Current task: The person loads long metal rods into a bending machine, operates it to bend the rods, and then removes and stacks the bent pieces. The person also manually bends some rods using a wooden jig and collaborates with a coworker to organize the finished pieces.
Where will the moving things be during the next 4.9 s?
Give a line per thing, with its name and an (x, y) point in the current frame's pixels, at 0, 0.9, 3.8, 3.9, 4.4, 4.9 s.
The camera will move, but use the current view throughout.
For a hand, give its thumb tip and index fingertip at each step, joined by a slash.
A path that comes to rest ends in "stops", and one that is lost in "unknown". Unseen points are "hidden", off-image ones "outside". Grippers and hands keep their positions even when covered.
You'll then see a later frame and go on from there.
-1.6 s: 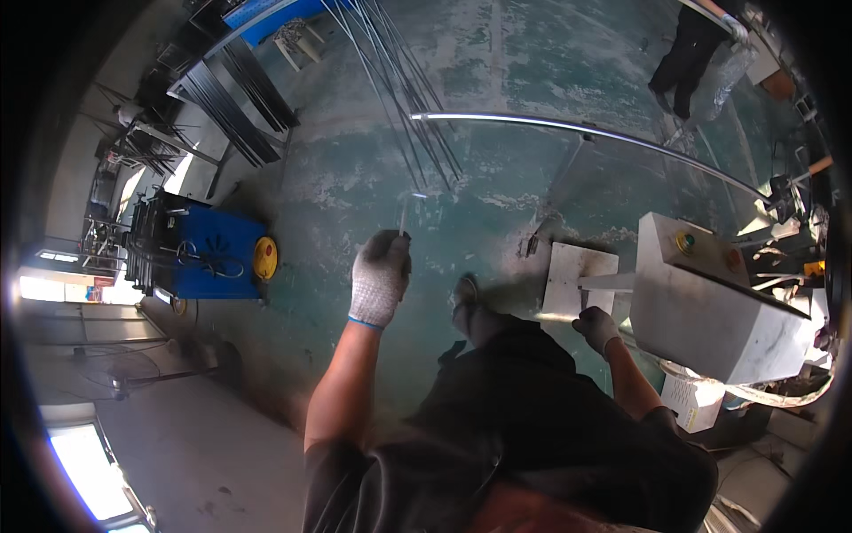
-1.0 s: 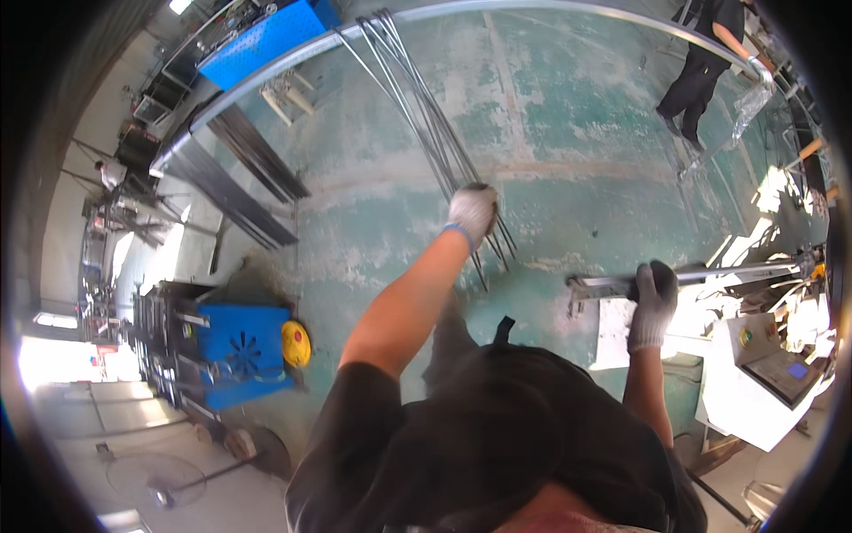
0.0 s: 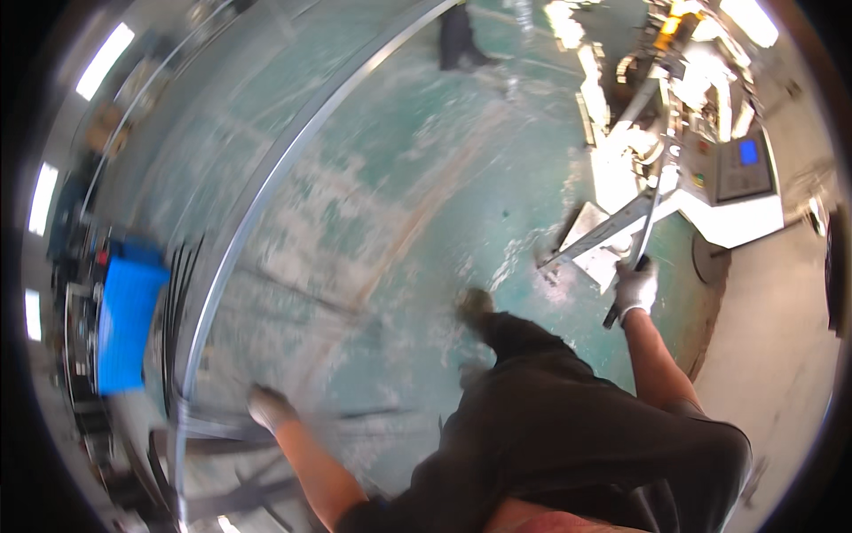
long shiny steel tube: (659, 193) (668, 98) hidden hidden hidden hidden
left hand: (272, 385)/(273, 384) (600, 72)/(605, 76) outside outside outside outside
right hand: (619, 264)/(636, 258) (623, 116)/(631, 107) outside outside outside outside

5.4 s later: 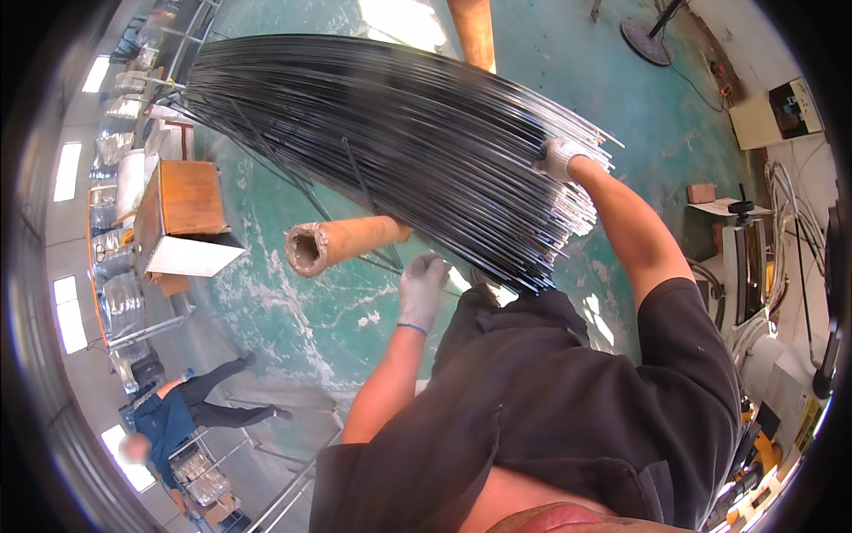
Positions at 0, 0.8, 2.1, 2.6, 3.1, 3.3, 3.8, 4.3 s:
bundle of long dark metal rods: hidden (468, 221) (689, 487) (727, 460) (735, 448) (733, 456) (729, 450) (722, 478)
left hand: (439, 261)/(442, 259) (431, 160)/(443, 167) (738, 435)/(741, 429) (802, 302)/(801, 303) (776, 331)/(771, 335) (771, 344)/(766, 348) (783, 285)/(777, 284) (774, 367)/(767, 368)
right hand: (538, 168)/(545, 159) (663, 425)/(676, 423) (663, 516)/(678, 502) (694, 507)/(695, 500) (718, 490)/(719, 488) (716, 495)/(717, 493) (715, 483)/(716, 479) (718, 486)/(719, 479)

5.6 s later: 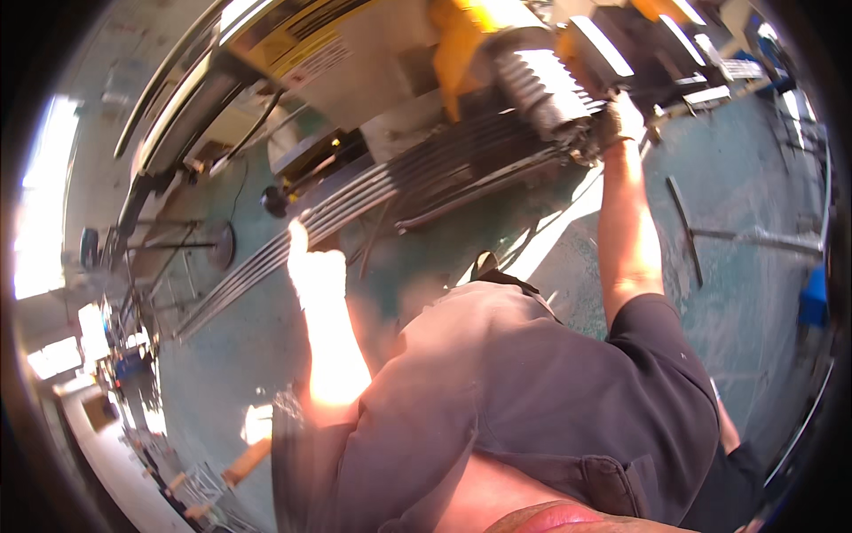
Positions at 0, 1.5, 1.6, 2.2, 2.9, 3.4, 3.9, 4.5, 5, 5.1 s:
bundle of long dark metal rods: (586, 123) (213, 330) (263, 314) (238, 323) (639, 84) stops
left hand: (295, 225)/(308, 216) (179, 326)/(183, 316) (177, 324)/(183, 311) (171, 338)/(181, 321) (385, 249)/(383, 241) (378, 260)/(385, 266) (396, 343)/(394, 343) (420, 317)/(423, 318) (413, 341)/(411, 337) (413, 342)/(412, 340)
right hand: (613, 95)/(609, 92) (540, 290)/(542, 293) (542, 290)/(537, 290) (507, 280)/(504, 288) (591, 219)/(588, 225) (562, 298)/(558, 311) (523, 332)/(528, 330) (523, 403)/(525, 405) (516, 392)/(520, 393) (516, 391)/(519, 392)

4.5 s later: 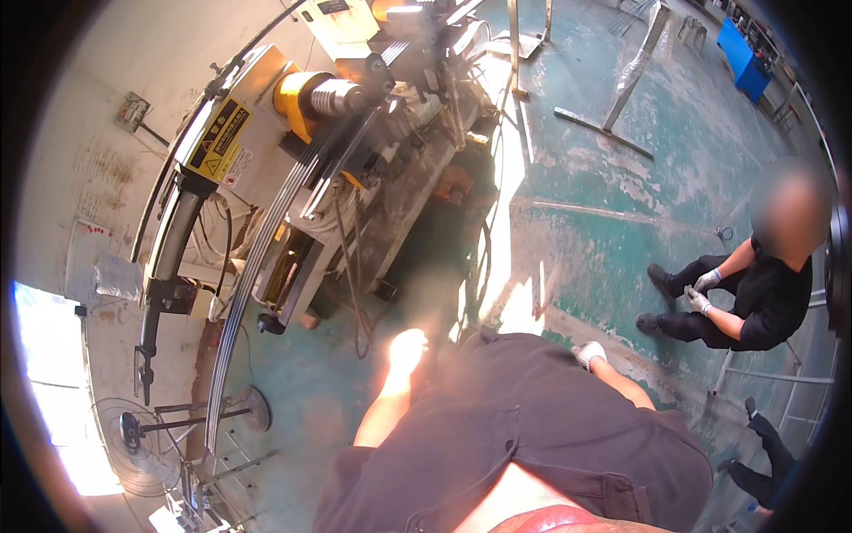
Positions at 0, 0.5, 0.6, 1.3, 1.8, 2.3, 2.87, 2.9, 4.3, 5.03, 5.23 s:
bundle of long dark metal rods: (386, 60) (386, 60) (386, 60) (386, 60) (386, 60) (390, 53) (386, 74) (384, 75) (386, 95) (390, 130) (434, 123)
left hand: (419, 339)/(423, 339) (426, 362)/(424, 362) (424, 360)/(424, 360) (212, 177)/(214, 167) (205, 14)/(192, 28) outside outside outside (177, 12)/(174, 17) unknown
right hand: (569, 349)/(575, 353) (554, 345)/(561, 346) (552, 344)/(559, 345) (523, 312)/(529, 310) (514, 192)/(517, 191) outside outside outside outside outside outside

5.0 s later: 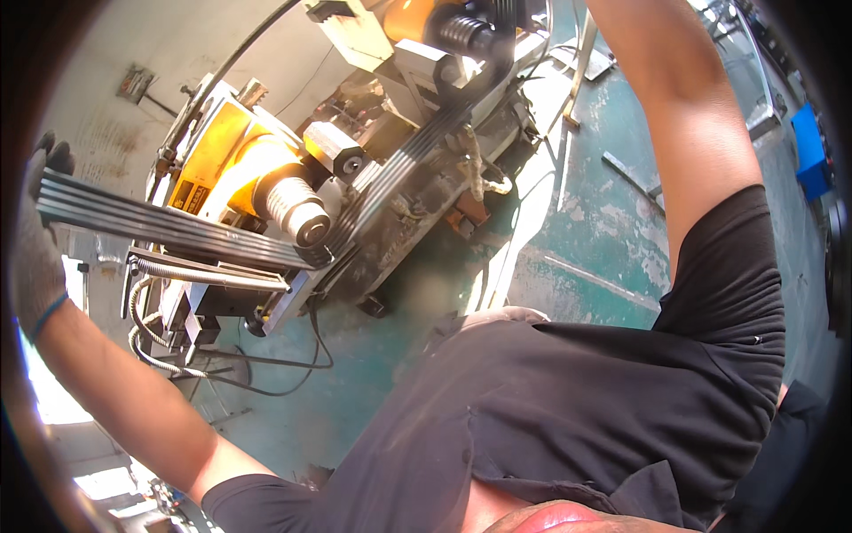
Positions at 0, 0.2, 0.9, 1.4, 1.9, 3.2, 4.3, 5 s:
bundle of long dark metal rods: (406, 163) (446, 213) (550, 317) (581, 326) (589, 336) (573, 346) stops
right hand: outside outside (659, 208)/(665, 204) (651, 261)/(655, 259) (665, 269)/(668, 264) (534, 467)/(540, 466) (507, 481)/(503, 481) (509, 464)/(512, 464)

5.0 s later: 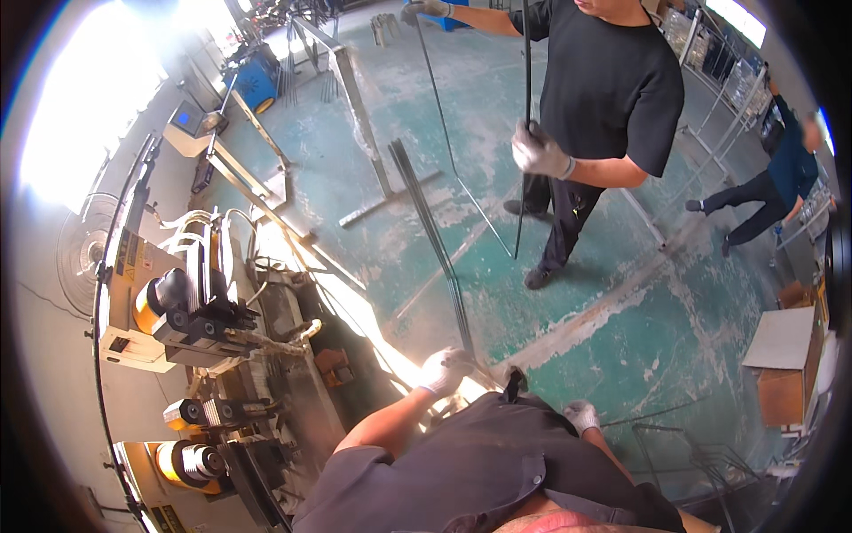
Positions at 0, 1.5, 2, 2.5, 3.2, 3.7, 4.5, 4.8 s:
bundle of long dark metal rods: (463, 320) (492, 309) (461, 283) (478, 282) (504, 286) (504, 292) stops
left hand: (467, 367)/(469, 368) (404, 261)/(384, 258) (364, 237)/(364, 237) (383, 257)/(380, 253) (417, 245)/(420, 245) (422, 237)/(423, 239) (425, 235)/(427, 234) (427, 236)/(430, 232)
right hand: (566, 410)/(569, 406) (528, 301)/(526, 299) (544, 295)/(540, 293) (568, 283)/(569, 281) (594, 298)/(595, 300) (604, 289)/(606, 293) (606, 284)/(611, 285) (610, 286)/(614, 287)

